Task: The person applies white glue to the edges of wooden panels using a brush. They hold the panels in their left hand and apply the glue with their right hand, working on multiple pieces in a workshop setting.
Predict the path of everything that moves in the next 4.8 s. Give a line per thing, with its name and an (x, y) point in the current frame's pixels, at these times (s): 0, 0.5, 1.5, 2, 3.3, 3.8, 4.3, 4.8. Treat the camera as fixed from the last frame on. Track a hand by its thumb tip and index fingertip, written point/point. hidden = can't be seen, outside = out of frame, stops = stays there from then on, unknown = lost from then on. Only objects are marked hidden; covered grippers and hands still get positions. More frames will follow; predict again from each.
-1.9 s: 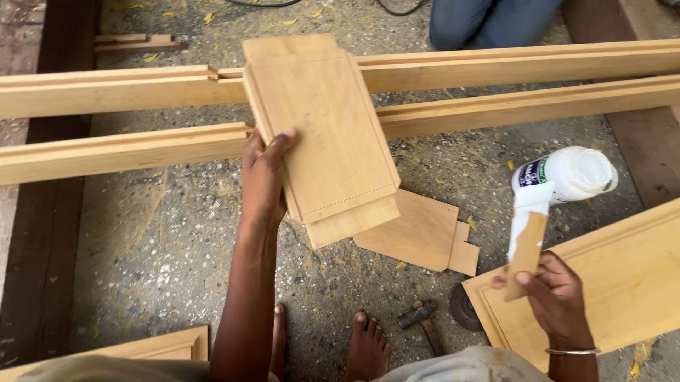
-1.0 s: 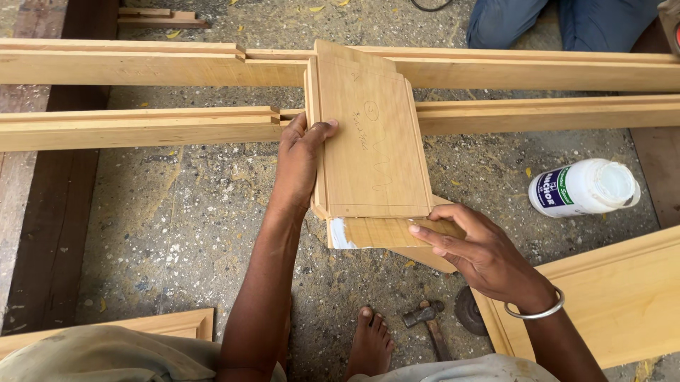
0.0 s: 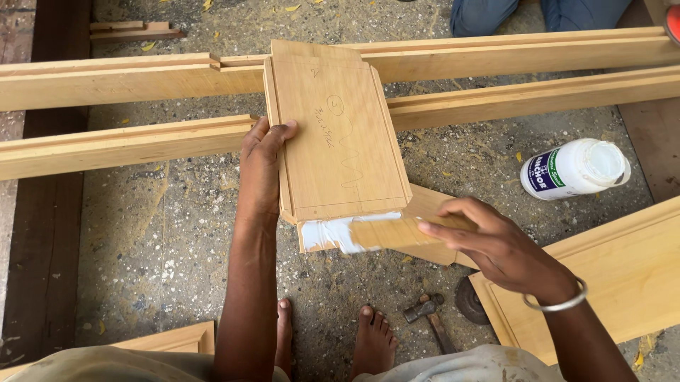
small wooden panel with tenons and pencil marks: (336, 143) (336, 144) (328, 144) (321, 144) (293, 128) (311, 142) (300, 147) (295, 144)
flat wooden glue spreader: (398, 231) (368, 227) (390, 224) (412, 226) (377, 258) (332, 240) (344, 258) (334, 253)
left hand: (289, 124)/(297, 117) (291, 129)/(298, 121) (284, 126)/(291, 113) (274, 126)/(269, 112) (312, 148)/(339, 151) (338, 151)/(355, 159) (323, 157)/(342, 160) (319, 155)/(341, 159)
right hand: (452, 246)/(423, 230) (425, 240)/(390, 221) (444, 237)/(417, 220) (463, 239)/(435, 222) (408, 294)/(376, 271) (393, 272)/(366, 245) (397, 286)/(377, 277) (398, 279)/(371, 256)

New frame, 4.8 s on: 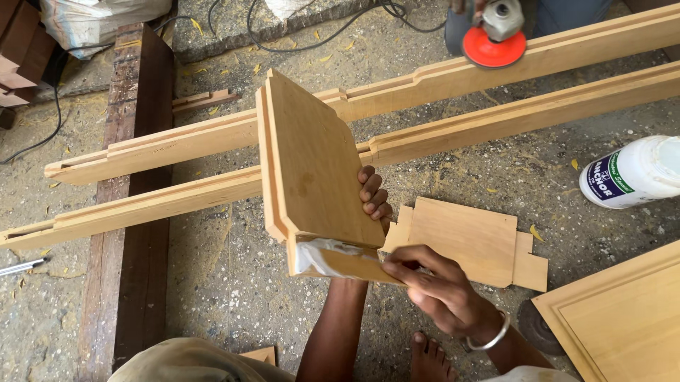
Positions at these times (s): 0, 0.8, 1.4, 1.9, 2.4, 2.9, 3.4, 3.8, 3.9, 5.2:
small wooden panel with tenons and pencil marks: (319, 173) (305, 177) (291, 175) (197, 173) (234, 240) (244, 248) (241, 245) (222, 239) (222, 239) (291, 142)
flat wooden glue spreader: (356, 265) (371, 282) (379, 292) (506, 253) (442, 245) (438, 248) (437, 247) (426, 251) (421, 250) (414, 217)
left hand: (341, 180)/(360, 181) (348, 178)/(354, 185) (331, 176)/(339, 182) (243, 211)/(255, 167) (258, 213)/(247, 192) (238, 208)/(238, 195) (238, 212)/(238, 195) (247, 213)/(232, 195) (249, 211)/(231, 194) (301, 197)/(309, 168)
right hand: (417, 288)/(391, 267) (433, 297)/(401, 284) (423, 303)/(398, 285) (515, 290)/(482, 256) (473, 290)/(439, 246) (461, 293)/(431, 244) (464, 295)/(434, 241) (451, 300)/(428, 246) (445, 304)/(424, 250) (414, 277)/(425, 239)

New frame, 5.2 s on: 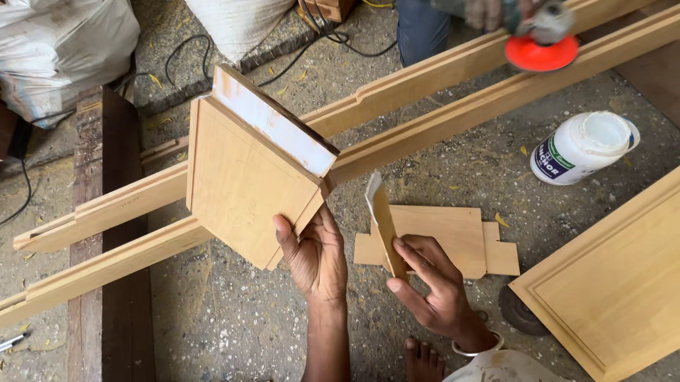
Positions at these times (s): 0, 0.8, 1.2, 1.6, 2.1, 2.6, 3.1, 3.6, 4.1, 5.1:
small wooden panel with tenons and pencil marks: (258, 172) (273, 173) (274, 170) (276, 171) (255, 178) (258, 177) (253, 186) (251, 185) (263, 191) (261, 208)
flat wooden glue spreader: (385, 226) (374, 248) (371, 226) (385, 229) (382, 224) (373, 229) (351, 233) (359, 209) (328, 190) (333, 237)
left hand: (273, 222)/(279, 194) (285, 223)/(294, 195) (284, 224)/(292, 196) (284, 223)/(294, 196) (286, 229)/(288, 204) (286, 231)/(288, 202) (288, 236)/(292, 204) (287, 235)/(287, 206) (303, 236)/(303, 205) (314, 248)/(325, 221)
right hand: (393, 283)/(397, 245) (379, 291)/(381, 255) (373, 275)/(379, 236) (387, 269)/(393, 238) (419, 266)/(405, 232) (419, 270)/(398, 240) (400, 273)/(381, 239) (422, 264)/(398, 228) (374, 247)/(365, 216) (362, 282)/(357, 261)

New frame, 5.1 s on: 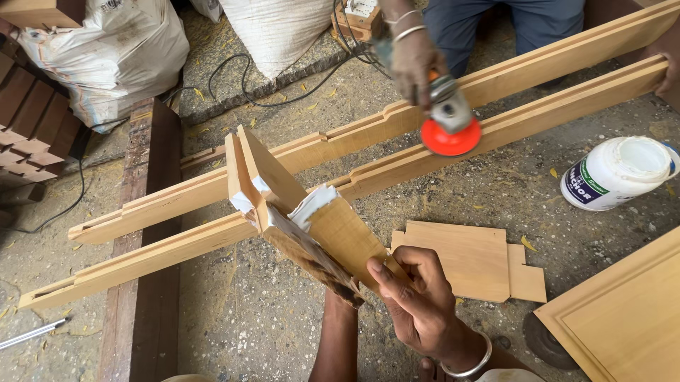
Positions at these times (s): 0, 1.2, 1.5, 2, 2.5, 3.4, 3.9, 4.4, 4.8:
small wooden panel with tenons and pencil marks: (285, 212) (246, 219) (247, 225) (252, 223) (260, 226) (311, 207) (420, 209) (413, 207) (412, 202)
flat wooden glue spreader: (351, 239) (372, 287) (377, 279) (396, 265) (402, 263) (600, 249) (507, 219) (482, 225) (494, 238)
left hand: (332, 252)/(344, 227) (268, 225)/(285, 211) (276, 225)/(291, 214) (273, 229)/(290, 217) (275, 230)/(290, 219) (302, 241)/(293, 215) (418, 234)/(407, 201) (409, 233)/(405, 200) (407, 229)/(400, 197)
right hand: (378, 284)/(373, 261) (395, 312)/(389, 299) (406, 313)/(400, 301) (413, 300)/(412, 293) (423, 295)/(422, 284) (588, 291)/(571, 259) (509, 265)/(531, 235) (500, 273)/(504, 232) (514, 287)/(519, 246)

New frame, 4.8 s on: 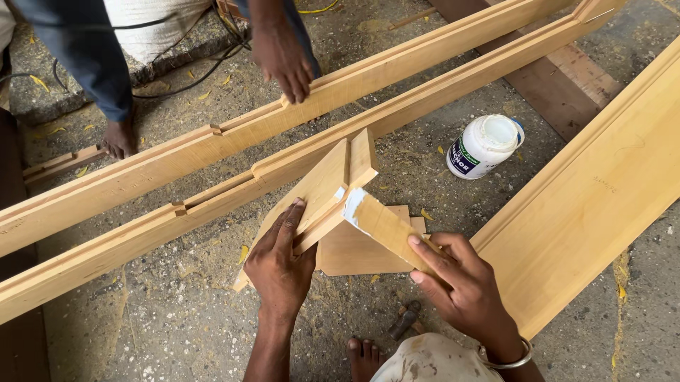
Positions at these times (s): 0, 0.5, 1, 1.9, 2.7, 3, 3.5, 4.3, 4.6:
small wooden panel with tenons and pencil marks: (313, 206) (312, 202) (313, 205) (319, 221) (318, 228) (315, 228) (334, 215) (309, 227) (306, 229)
flat wooden glue spreader: (393, 233) (401, 230) (405, 222) (441, 135) (342, 126) (340, 123) (447, 161) (405, 215) (406, 225)
left hand: (312, 234)/(299, 202) (312, 230)/(297, 199) (313, 231)/(301, 200) (322, 243)/(314, 208) (318, 250)/(321, 214) (315, 252)/(318, 214) (318, 240)/(303, 221) (262, 221)/(280, 232) (259, 224)/(277, 231)
right hand: (414, 277)/(414, 238) (428, 271)/(428, 234) (416, 268)/(420, 234) (383, 195)/(418, 153) (373, 205)/(354, 156) (369, 205)/(360, 164) (460, 199)/(436, 195) (437, 258)/(421, 234) (434, 263)/(429, 231)

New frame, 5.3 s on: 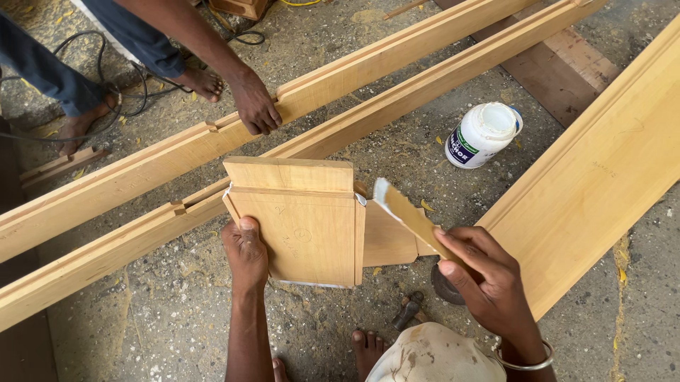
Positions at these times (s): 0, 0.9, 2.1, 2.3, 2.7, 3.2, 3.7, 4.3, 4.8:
small wooden panel with tenons and pencil marks: (295, 223) (291, 227) (319, 225) (322, 226) (325, 228) (330, 230) (333, 228) (321, 228) (322, 228)
flat wooden glue spreader: (416, 222) (397, 217) (373, 211) (397, 204) (370, 205) (354, 219) (371, 209) (405, 219) (458, 189)
left hand: (247, 222)/(263, 238) (240, 228)/(257, 234) (292, 226)/(273, 233) (294, 227)/(275, 233) (298, 229)/(278, 233) (298, 232)/(281, 237) (295, 229)/(276, 235) (287, 229)/(271, 235) (274, 223)/(273, 235)
right hand: (442, 263)/(440, 228) (427, 257)/(424, 227) (406, 233)/(390, 209) (438, 226)/(421, 205) (413, 223)/(399, 205) (408, 225)/(392, 214) (435, 227)/(422, 209) (452, 241)/(437, 221) (491, 226)/(468, 202)

